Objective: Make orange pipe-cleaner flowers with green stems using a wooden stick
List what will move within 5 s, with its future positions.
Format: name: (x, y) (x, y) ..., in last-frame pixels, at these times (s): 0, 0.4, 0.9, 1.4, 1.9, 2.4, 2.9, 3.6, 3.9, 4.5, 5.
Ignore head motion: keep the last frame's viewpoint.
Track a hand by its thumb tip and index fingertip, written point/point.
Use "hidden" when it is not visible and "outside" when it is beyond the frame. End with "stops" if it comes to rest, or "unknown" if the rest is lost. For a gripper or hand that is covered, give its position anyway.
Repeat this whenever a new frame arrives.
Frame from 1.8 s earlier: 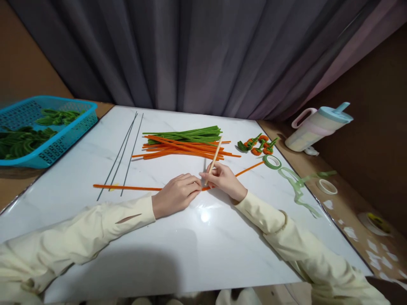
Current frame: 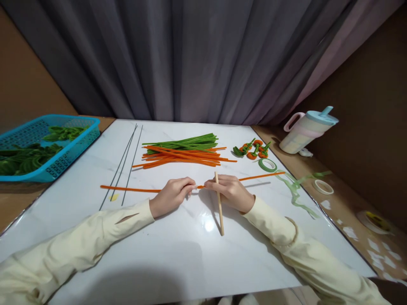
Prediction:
wooden stick: (219, 203) (221, 203) (223, 169) (217, 174) (213, 179) (216, 174) (211, 178) (209, 179) (216, 174) (209, 182) (211, 182)
long orange pipe cleaner: (197, 187) (196, 191) (197, 192) (197, 192) (195, 194) stops
left hand: (193, 185)/(195, 191) (197, 192)/(200, 193) (197, 192)/(198, 196) (197, 193)/(198, 196) (195, 193)/(195, 198) (193, 195)/(190, 199) (192, 196)/(189, 199) stops
right hand: (211, 187)/(204, 188) (207, 189)/(200, 190) (205, 165)/(206, 180) (200, 170)/(210, 187) (196, 177)/(207, 189) (198, 171)/(208, 187) (195, 176)/(204, 191) (191, 178)/(201, 193) (199, 170)/(205, 188) (190, 182)/(198, 193) (190, 181)/(198, 194)

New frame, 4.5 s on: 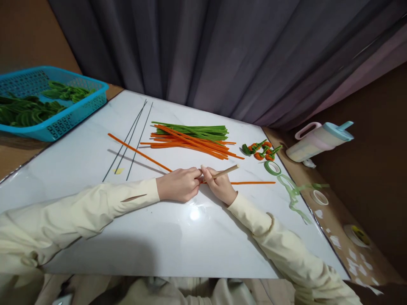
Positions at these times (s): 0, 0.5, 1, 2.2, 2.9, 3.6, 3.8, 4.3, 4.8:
wooden stick: (220, 174) (223, 174) (222, 169) (234, 167) (221, 174) (222, 167) (220, 169) (213, 183) (239, 164)
right hand: (201, 169)/(206, 182) (203, 169)/(206, 183) (203, 165)/(207, 181) (217, 159)/(213, 179) (203, 170)/(203, 185) (204, 163)/(208, 183) (202, 165)/(205, 184) (195, 177)/(198, 189) (225, 155)/(218, 175)

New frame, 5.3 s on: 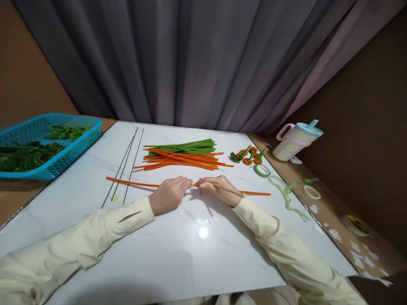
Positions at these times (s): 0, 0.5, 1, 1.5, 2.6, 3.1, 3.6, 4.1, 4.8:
wooden stick: (221, 188) (221, 196) (217, 202) (215, 201) (233, 181) (214, 170) (211, 176) stops
long orange pipe cleaner: (194, 186) (194, 191) (194, 190) (195, 188) (194, 194) stops
left hand: (186, 186)/(190, 189) (193, 192)/(193, 192) (192, 192)/(191, 195) (193, 188)/(193, 191) (196, 192)/(197, 195) (196, 193)/(194, 198) stops
right hand: (200, 184)/(196, 188) (198, 192)/(196, 193) (203, 187)/(198, 192) (203, 187)/(199, 188) (212, 168)/(203, 179) (193, 178)/(207, 185) (194, 181)/(205, 190) (195, 177)/(206, 187) (195, 178)/(203, 190)

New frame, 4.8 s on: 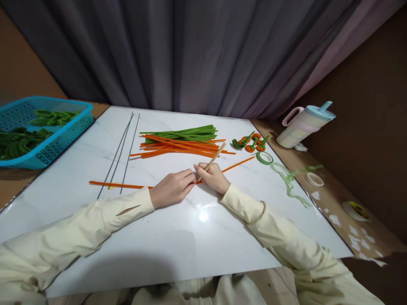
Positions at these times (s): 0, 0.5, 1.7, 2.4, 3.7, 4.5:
wooden stick: (212, 162) (211, 172) (215, 164) (212, 164) (208, 169) (199, 188)
left hand: (194, 183)/(194, 186) (193, 183)/(195, 186) (193, 183)/(193, 187) (192, 185)/(189, 187) (190, 189)/(186, 190) (186, 179)/(187, 178)
right hand: (195, 165)/(203, 178) (193, 173)/(203, 182) (195, 164)/(206, 177) (193, 166)/(204, 178) (188, 172)/(198, 184) (199, 189)/(197, 182)

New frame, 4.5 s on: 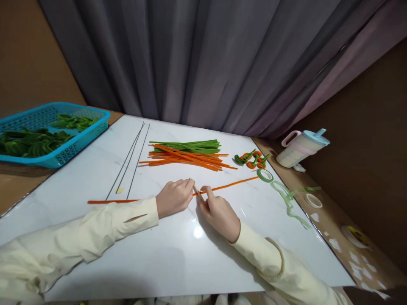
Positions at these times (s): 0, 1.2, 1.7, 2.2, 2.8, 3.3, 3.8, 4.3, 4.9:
wooden stick: (202, 200) (201, 203) (204, 205) (207, 205) (207, 204) (211, 201) hidden hidden hidden
long orange pipe cleaner: (193, 195) (195, 195) (196, 195) (198, 194) (200, 193) (202, 191) stops
left hand: (191, 190)/(191, 189) (193, 197)/(200, 191) (192, 196)/(201, 194) (197, 197)/(204, 195) (202, 207)/(207, 192) (205, 215)/(210, 186) (205, 213)/(213, 189) (206, 220)/(205, 186) (205, 217)/(205, 188)
right hand: (202, 201)/(200, 193) (203, 212)/(197, 214) (207, 215)/(197, 210) (211, 218)/(200, 203) (211, 217)/(200, 203) (214, 200)/(203, 190) (193, 187)/(199, 168) (200, 187)/(204, 171) (213, 184)/(209, 172)

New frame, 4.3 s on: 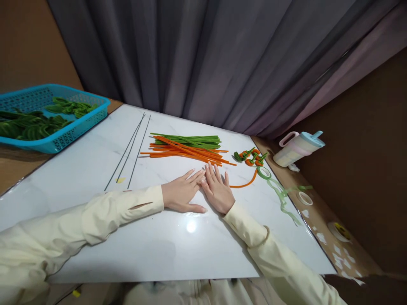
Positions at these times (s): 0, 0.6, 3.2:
right hand: (201, 180)/(205, 166) (213, 178)/(210, 167) (236, 197)/(227, 183)

